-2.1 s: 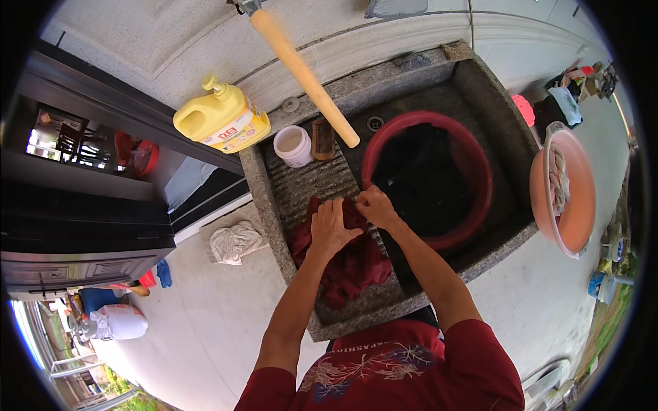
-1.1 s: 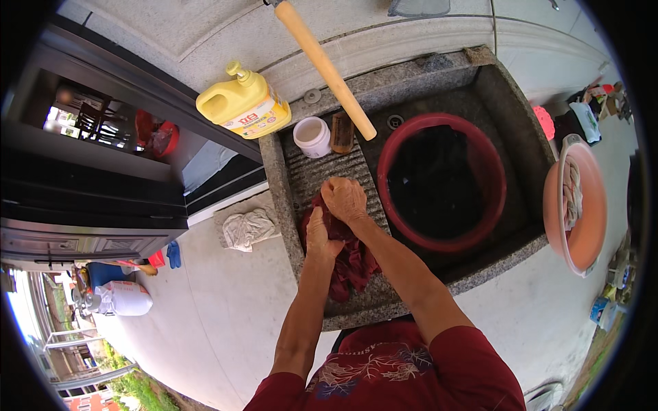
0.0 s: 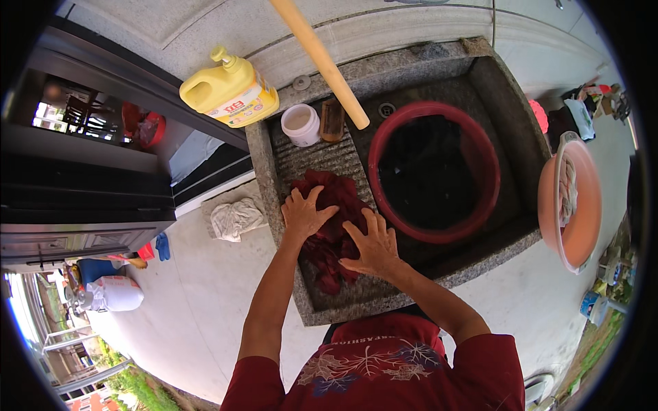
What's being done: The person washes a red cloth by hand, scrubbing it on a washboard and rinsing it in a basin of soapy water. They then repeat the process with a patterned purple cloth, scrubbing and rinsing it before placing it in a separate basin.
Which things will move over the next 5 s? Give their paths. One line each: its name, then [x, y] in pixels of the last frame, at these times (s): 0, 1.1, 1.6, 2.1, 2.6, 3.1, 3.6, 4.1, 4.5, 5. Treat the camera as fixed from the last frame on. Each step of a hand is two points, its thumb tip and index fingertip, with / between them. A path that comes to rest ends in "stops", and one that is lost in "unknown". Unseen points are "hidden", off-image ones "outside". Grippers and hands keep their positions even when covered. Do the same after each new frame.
dark red cloth: [331, 232] [341, 225] [336, 237] [340, 221] [350, 220] [345, 235] [333, 226] [345, 239] [350, 274] [349, 270]
left hand: [335, 211]/[316, 183] [329, 275]/[311, 272] [325, 294]/[315, 295] [350, 270]/[334, 260] [363, 265]/[342, 256] [350, 259]/[340, 260] [349, 264]/[324, 253] [365, 271]/[358, 261] [363, 261]/[322, 230] [372, 261]/[328, 227]
right hand: [350, 253]/[352, 225] [363, 210]/[361, 188] [343, 202]/[338, 193] [315, 145]/[309, 136] [309, 134]/[299, 121] [334, 200]/[338, 198] [321, 161]/[327, 170] [325, 200]/[322, 192] [330, 243]/[324, 233] [337, 252]/[342, 244]

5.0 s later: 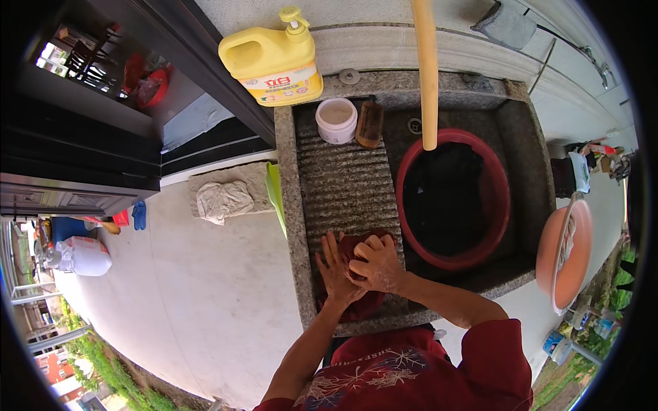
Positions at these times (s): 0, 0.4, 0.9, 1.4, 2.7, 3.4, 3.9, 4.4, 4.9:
dark red cloth: [360, 283] [364, 262] [363, 271] [363, 276] [360, 257] [362, 289] [360, 293] [358, 286] [359, 284]
left hand: [382, 276]/[345, 234] [385, 272]/[345, 232] [383, 271]/[343, 231] [378, 288]/[337, 238] [357, 182]/[348, 173] [355, 237]/[357, 254] [358, 243]/[354, 257] [364, 235]/[360, 241] [358, 225]/[355, 242]
right hand: [352, 262]/[360, 256] [343, 224]/[342, 213] [343, 238]/[347, 225] [343, 254]/[349, 249] [362, 167]/[370, 172] [366, 239]/[368, 238] [363, 262]/[367, 260] [367, 248]/[371, 249] [366, 238]/[368, 240]

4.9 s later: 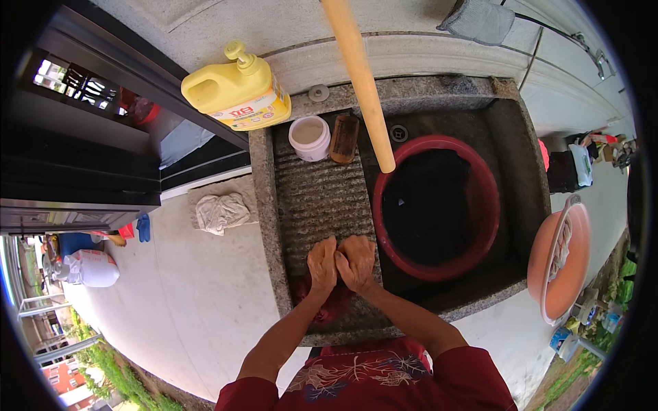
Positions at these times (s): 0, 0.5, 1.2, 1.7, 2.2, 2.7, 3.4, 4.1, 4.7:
dark red cloth: [334, 298] [342, 293] [342, 293] [334, 292] [329, 320] [319, 348] [333, 259] [343, 256] [346, 261]
left hand: [332, 241]/[330, 257] [336, 245]/[331, 244] [339, 247]/[327, 243] [302, 265]/[325, 249] [288, 284]/[288, 280] [187, 362]/[205, 283] [337, 295]/[316, 275] [355, 307]/[334, 272] [364, 285]/[320, 252]
right hand: [338, 254]/[341, 256] [335, 248]/[339, 246] [332, 240]/[341, 236] [339, 273]/[345, 230] [384, 283]/[383, 271] [326, 332]/[324, 298] [350, 219]/[362, 195] [332, 212]/[329, 197] [311, 227]/[322, 218]

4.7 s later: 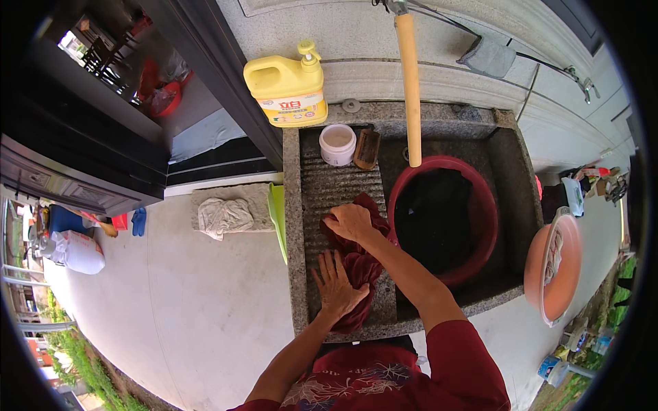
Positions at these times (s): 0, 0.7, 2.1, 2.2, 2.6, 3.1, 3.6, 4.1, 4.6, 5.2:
dark red cloth: [359, 262] [358, 251] [359, 285] [370, 262] [355, 286] [357, 286] [352, 250] [354, 253] [357, 254] [353, 260]
left hand: [373, 286]/[334, 252] [372, 289]/[335, 255] [368, 294]/[338, 258] [378, 293]/[347, 257] [365, 291]/[334, 259] [368, 294]/[338, 261] [361, 291]/[330, 259] [358, 261]/[326, 235] [356, 243]/[339, 217] [345, 207]/[330, 196]
right hand: [329, 227]/[339, 220] [341, 158]/[337, 156] [341, 274]/[344, 266] [347, 213]/[352, 204] [348, 284]/[347, 280] [335, 263]/[344, 256] [435, 202]/[424, 204] [408, 220]/[399, 227] [434, 207]/[423, 203] [371, 204]/[359, 204]

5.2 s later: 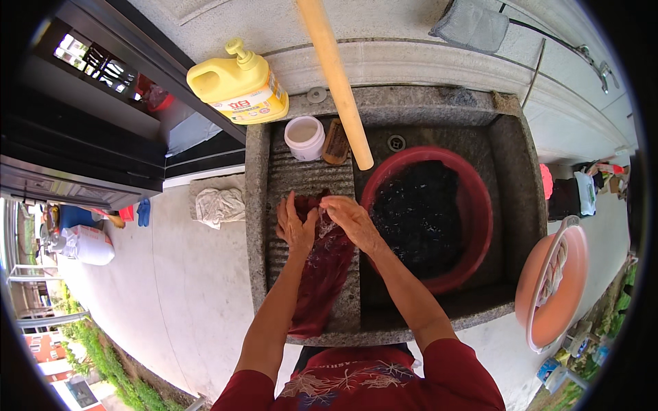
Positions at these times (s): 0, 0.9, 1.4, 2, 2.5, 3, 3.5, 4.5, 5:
dark red cloth: [322, 262] [317, 287] [316, 285] [311, 270] [312, 278] [317, 279] [339, 254] [330, 263] [324, 268]
left hand: [314, 207]/[299, 195] [324, 229]/[319, 233] [326, 227]/[320, 233] [314, 206]/[309, 208] [312, 211]/[307, 215] [315, 220]/[306, 228] [313, 293]/[302, 272] [341, 285]/[309, 259] [334, 279]/[302, 254]
right hand: [332, 207]/[323, 206] [318, 225]/[326, 230] [318, 223]/[326, 228] [321, 206]/[326, 210] [317, 218]/[323, 223] [312, 229]/[325, 236] [360, 190]/[357, 197] [309, 211]/[309, 201] [308, 195]/[319, 200]

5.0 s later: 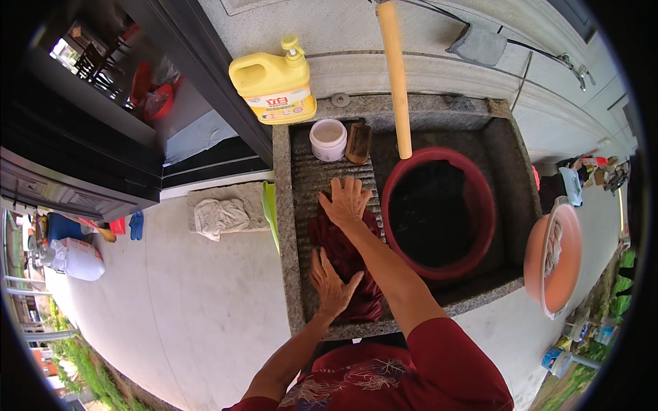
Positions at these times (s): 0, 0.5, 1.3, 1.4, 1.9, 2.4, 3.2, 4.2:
dark red cloth: [347, 261] [350, 267] [349, 286] [352, 285] [353, 289] [343, 272] stops
left hand: [360, 271]/[325, 250] [331, 207]/[324, 210] [350, 264]/[344, 270] [345, 247]/[340, 251] [348, 254]/[343, 256] [362, 248]/[347, 236] [343, 264]/[339, 268] [345, 260]/[342, 265]
right hand: [327, 192]/[338, 196] [337, 200]/[344, 205] [345, 258]/[352, 262] [341, 239]/[346, 247] [343, 251]/[349, 259] [354, 282]/[370, 249] [350, 275]/[354, 269] [348, 263]/[353, 260]

